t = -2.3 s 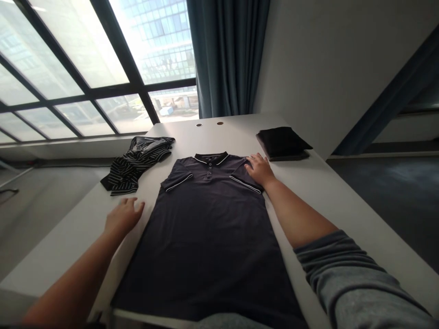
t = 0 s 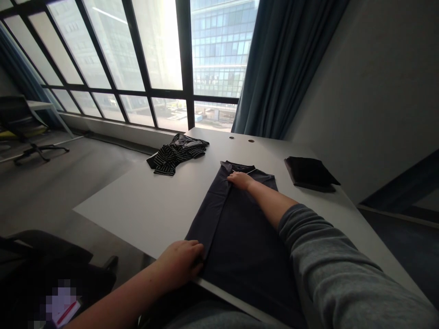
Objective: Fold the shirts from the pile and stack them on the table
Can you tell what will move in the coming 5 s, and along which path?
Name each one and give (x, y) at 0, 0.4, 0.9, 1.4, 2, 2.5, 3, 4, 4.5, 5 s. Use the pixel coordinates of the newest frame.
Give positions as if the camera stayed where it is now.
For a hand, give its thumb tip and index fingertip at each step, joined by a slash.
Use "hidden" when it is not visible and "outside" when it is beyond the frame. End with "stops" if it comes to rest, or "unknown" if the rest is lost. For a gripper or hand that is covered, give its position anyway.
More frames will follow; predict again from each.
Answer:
dark navy polo shirt with white trim: (244, 233) (241, 228) (239, 227) (239, 226) (239, 224) (242, 223) (238, 221) (246, 223) (243, 222) (238, 219)
left hand: (197, 265)/(201, 262) (200, 244)/(204, 238) (195, 248)/(206, 232) (203, 245)/(209, 227) (201, 246)/(207, 223) (220, 240)/(221, 218) (213, 254)/(222, 229) (293, 293)/(299, 295) (283, 284)/(286, 284) (265, 286)/(263, 282)
right hand: (234, 182)/(229, 183) (230, 169)/(231, 168) (233, 166)/(231, 165) (222, 167)/(220, 165) (221, 167)/(222, 162) (213, 184)/(214, 175) (213, 176)/(216, 169) (272, 182)/(267, 180) (269, 179)/(267, 177) (267, 170)/(266, 167)

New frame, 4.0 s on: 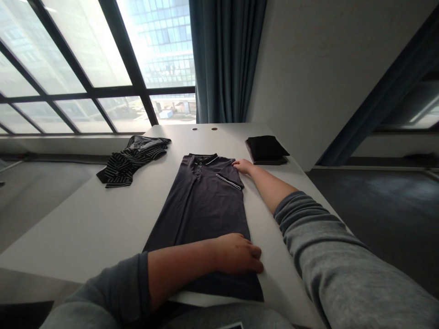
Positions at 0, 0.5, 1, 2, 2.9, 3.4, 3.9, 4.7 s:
dark navy polo shirt with white trim: (208, 218) (204, 217) (197, 216) (186, 216) (199, 213) (197, 213) (195, 213) (191, 212)
left hand: (253, 272)/(259, 271) (238, 270)/(243, 268) (219, 280)/(218, 276) (176, 281)/(174, 277) (204, 181)/(202, 180) (201, 175)/(200, 176) (204, 181)/(203, 176) (197, 254)/(199, 236)
right hand: (235, 167)/(231, 166) (232, 164)/(231, 163) (229, 156)/(228, 154) (209, 162)/(203, 163) (216, 163)/(211, 163) (216, 158)/(215, 159) (212, 159)/(213, 156) (208, 177)/(199, 175)

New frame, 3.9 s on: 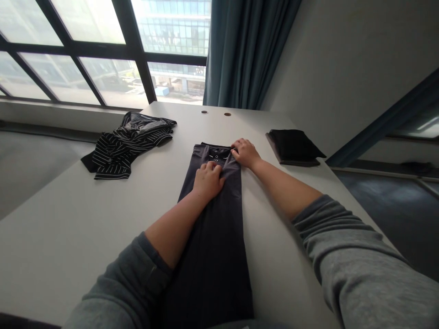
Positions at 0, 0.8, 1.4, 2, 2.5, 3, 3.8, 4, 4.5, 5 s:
dark navy polo shirt with white trim: (215, 222) (213, 222) (213, 226) (232, 236) (234, 231) (238, 224) (239, 220) (241, 219) (239, 216) (238, 214)
left hand: (224, 180)/(223, 173) (226, 285)/(226, 258) (215, 261)/(210, 252) (311, 320)/(313, 289) (251, 195)/(245, 192) (245, 162)/(240, 161) (256, 154)/(250, 154) (253, 151)/(249, 152) (255, 152)/(251, 152) (250, 152)/(255, 155)
right hand: (231, 151)/(230, 148) (227, 175)/(215, 171) (221, 180)/(218, 175) (273, 170)/(269, 170) (271, 185)/(266, 182) (272, 180)/(269, 181) (268, 184)/(266, 179) (271, 184)/(269, 182) stops

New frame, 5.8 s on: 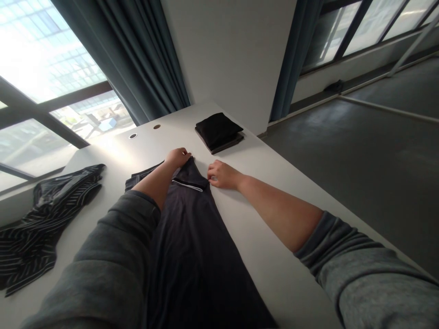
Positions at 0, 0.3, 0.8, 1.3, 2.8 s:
left hand: (190, 155)/(188, 156) (191, 157)/(190, 159) (184, 154)/(184, 155) (195, 165)/(193, 158) (193, 167)/(190, 159)

